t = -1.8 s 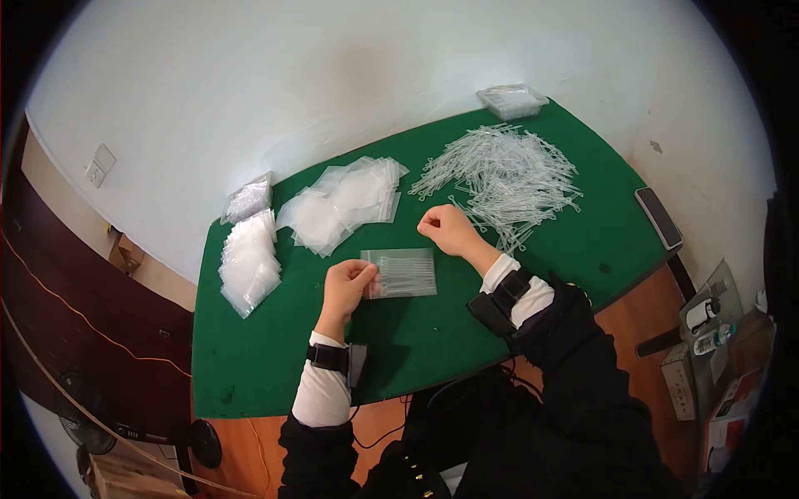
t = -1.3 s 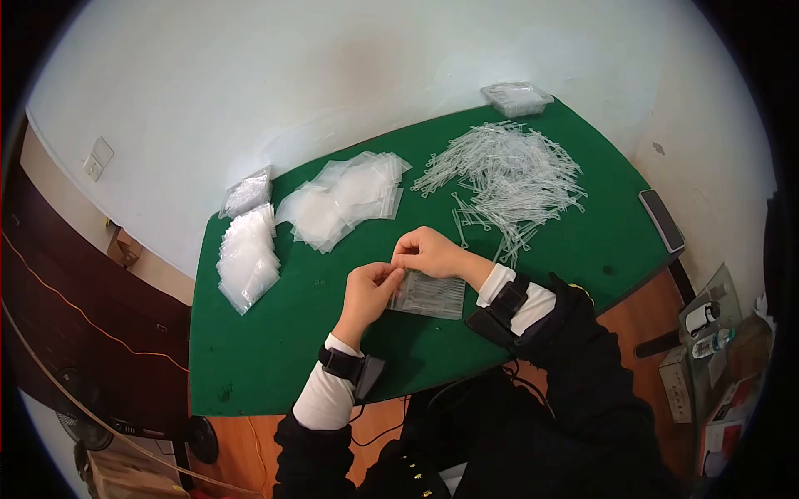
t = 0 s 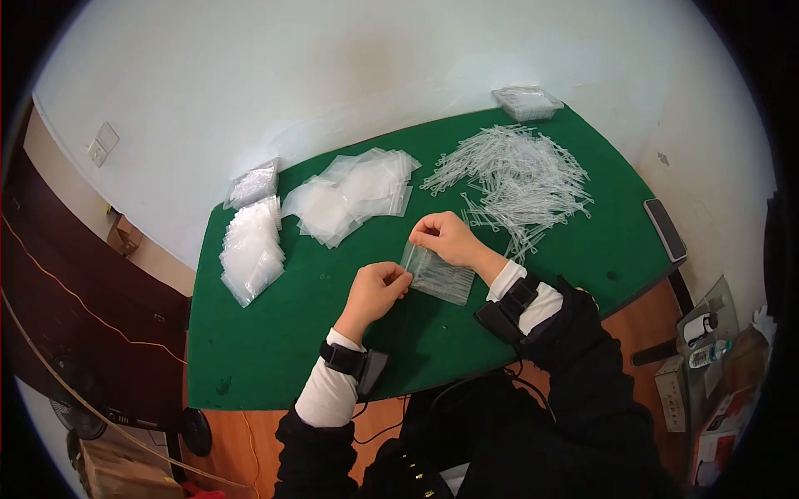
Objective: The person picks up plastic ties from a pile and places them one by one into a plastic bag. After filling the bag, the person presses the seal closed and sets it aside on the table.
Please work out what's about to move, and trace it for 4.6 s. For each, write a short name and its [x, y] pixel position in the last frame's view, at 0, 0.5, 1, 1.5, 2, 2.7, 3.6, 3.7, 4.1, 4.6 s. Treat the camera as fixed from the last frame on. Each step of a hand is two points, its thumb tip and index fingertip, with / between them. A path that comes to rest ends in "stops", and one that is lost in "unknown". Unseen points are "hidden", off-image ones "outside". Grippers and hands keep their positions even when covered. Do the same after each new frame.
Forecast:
clear zip bag filled with ties: [438, 274] [438, 278] [436, 270] [433, 284] [430, 287] [432, 276] [408, 239] [408, 239] [407, 244] [264, 275]
left hand: [408, 275]/[406, 282] [409, 272]/[406, 280] [406, 272]/[406, 281] [407, 269]/[403, 272] [407, 269]/[403, 275] [406, 269]/[406, 275] [393, 262]/[395, 264] [396, 264]/[397, 265] [383, 259]/[386, 265] [255, 289]/[256, 296]
right hand: [412, 239]/[415, 241] [409, 264]/[402, 243] [417, 239]/[416, 225] [409, 252]/[406, 241] [410, 246]/[407, 236] [408, 248]/[413, 250] [429, 210]/[434, 217] [430, 208]/[435, 215] [430, 207]/[433, 210] [423, 221]/[431, 227]

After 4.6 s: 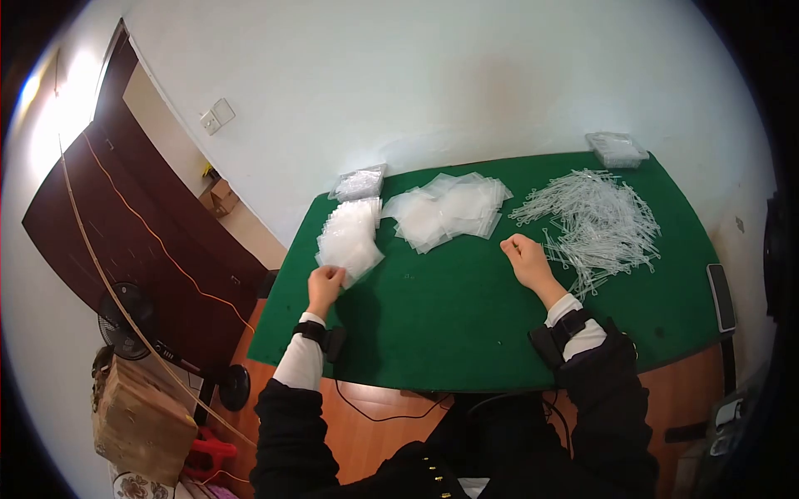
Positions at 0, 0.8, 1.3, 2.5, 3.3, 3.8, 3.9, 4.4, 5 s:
bunch of clear plastic ties: hidden hidden hidden [512, 245] [483, 268] [477, 266] [478, 269] [478, 274] [443, 258]
left hand: [343, 271]/[342, 277] [330, 256]/[316, 253] [461, 249]/[459, 244] [471, 262]/[470, 263] [479, 268]/[483, 267] [466, 271]/[475, 276] [468, 271]/[478, 279] [478, 267]/[490, 279] [446, 251]/[455, 256]
right hand: [503, 242]/[509, 249] [539, 241]/[550, 230] [553, 240]/[554, 235] [516, 249]/[513, 247] [490, 267]/[489, 259] [490, 260]/[488, 259] [489, 258]/[488, 259] [483, 267]/[484, 269] [534, 240]/[533, 239]

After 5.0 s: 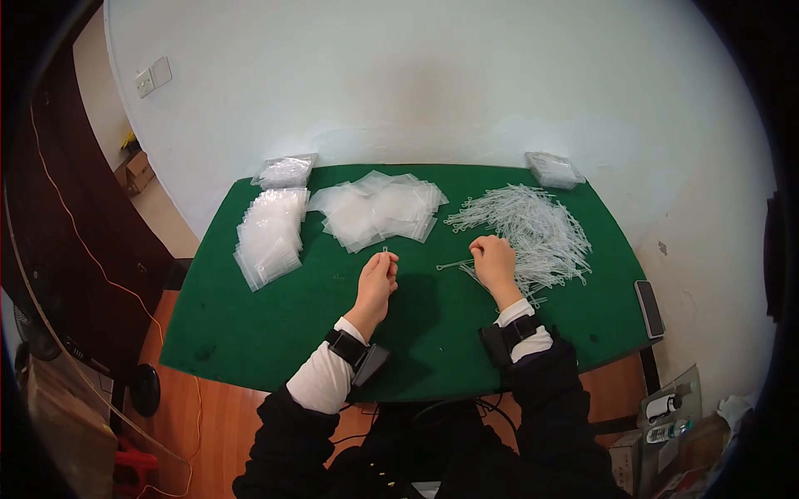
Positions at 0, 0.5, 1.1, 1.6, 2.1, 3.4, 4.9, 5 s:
clear plastic loop tie: [456, 263] [453, 264] [443, 245] [415, 262] [412, 263] hidden hidden hidden
clear plastic loop tie: hidden hidden hidden [484, 259] [484, 259] [483, 264] [435, 281] [433, 281]
left hand: [387, 255]/[397, 260] [372, 246]/[383, 252] [373, 245]/[385, 251] [388, 249]/[402, 251] [399, 252]/[413, 250] [376, 247]/[388, 247] [399, 256]/[413, 259] [399, 256]/[414, 259]
right hand: [475, 249]/[474, 248] [472, 264]/[473, 263] [451, 249]/[449, 247] [423, 266]/[426, 277] [418, 272]/[421, 286] [478, 264]/[485, 260] [432, 284]/[435, 281] [430, 286]/[430, 285]

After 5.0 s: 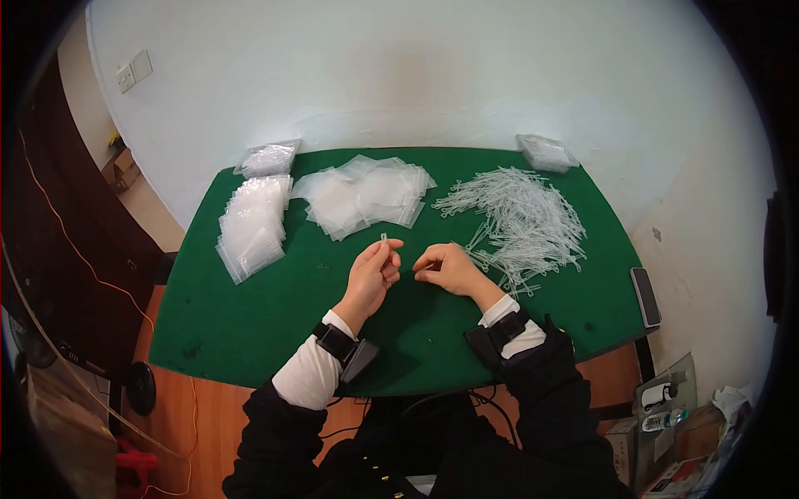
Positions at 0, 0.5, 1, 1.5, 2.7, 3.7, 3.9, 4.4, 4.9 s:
bunch of clear plastic ties: [385, 251] [383, 250] [392, 251] [394, 253] [351, 252] [375, 252] [380, 252] [385, 256] [393, 261]
clear plastic loop tie: [421, 268] [413, 247] [406, 254] [404, 254] hidden hidden hidden hidden hidden
clear plastic loop tie: hidden [468, 253] [468, 253] [468, 253] [468, 253] [456, 248] [448, 245] [444, 243] [415, 246]
left hand: [385, 243]/[400, 245] [382, 241]/[396, 240] [392, 243]/[411, 240] [396, 247]/[414, 246] [350, 236]/[361, 239] [374, 242]/[389, 247] [378, 244]/[392, 247] [385, 247]/[397, 251] [390, 250]/[405, 252]
right hand: [418, 273]/[419, 272] [415, 263]/[415, 268] [413, 265]/[412, 270] [411, 269]/[404, 259] [475, 241]/[476, 239] [455, 250]/[457, 245] [451, 245]/[451, 240] [444, 240]/[444, 239] [425, 255]/[428, 252]

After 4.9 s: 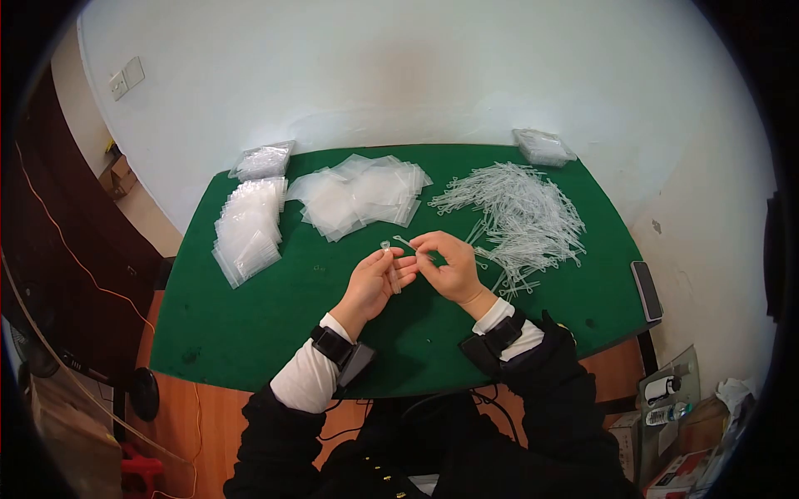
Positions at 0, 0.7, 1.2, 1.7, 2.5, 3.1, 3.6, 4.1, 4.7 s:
bunch of clear plastic ties: [390, 261] [387, 261] [383, 260] [383, 257] [358, 250] [361, 250] [375, 254] [382, 261] [390, 266]
clear plastic loop tie: [411, 246] [391, 259] hidden hidden hidden hidden hidden hidden hidden
clear plastic loop tie: hidden [467, 256] [467, 256] [467, 256] [455, 250] [453, 252] [443, 244] [440, 243] [401, 249]
left hand: [386, 250]/[402, 252] [383, 248]/[400, 252] [380, 248]/[396, 248] [379, 248]/[395, 249] [360, 242]/[370, 245] [361, 242]/[371, 245] [376, 247]/[387, 252] [380, 249]/[393, 254] [387, 251]/[404, 254]
right hand: [422, 254]/[425, 251] [405, 275]/[401, 265] [401, 289]/[396, 270] [400, 290]/[399, 275] [454, 243]/[453, 241] [454, 249]/[454, 252] [444, 242]/[443, 242] [442, 244]/[441, 241] [413, 259]/[408, 253]

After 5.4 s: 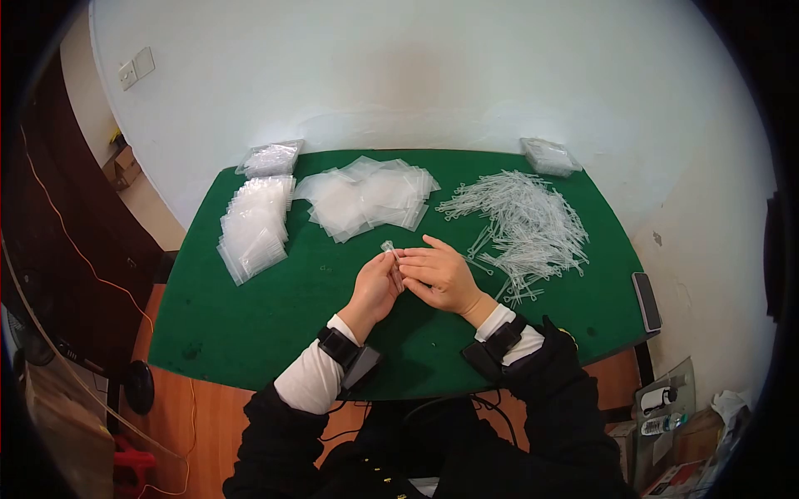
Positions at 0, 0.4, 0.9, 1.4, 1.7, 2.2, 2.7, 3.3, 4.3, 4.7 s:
bunch of clear plastic ties: [393, 263] [387, 261] [388, 259] [382, 261] [375, 256] [375, 256] [378, 256] [384, 257] [405, 267] [399, 263]
clear plastic loop tie: [478, 266] [478, 266] [478, 266] [478, 266] [478, 266] [468, 261] [468, 261] [470, 259] [415, 255] [398, 259]
left hand: [388, 251]/[405, 253] [383, 252]/[400, 251] [387, 252]/[403, 254] [380, 247]/[391, 249] [375, 245]/[386, 248] [378, 248]/[385, 250] [381, 250]/[387, 253] [386, 251]/[394, 255] [404, 256]/[419, 260] [395, 253]/[411, 255]
right hand: [408, 280]/[404, 268] [404, 289]/[400, 278] [404, 293]/[403, 281] [431, 261]/[432, 247] [469, 247]/[472, 246] [469, 260]/[473, 258] [470, 259]/[472, 258] [473, 253]/[474, 254] [424, 269]/[426, 264] [411, 278]/[412, 270]

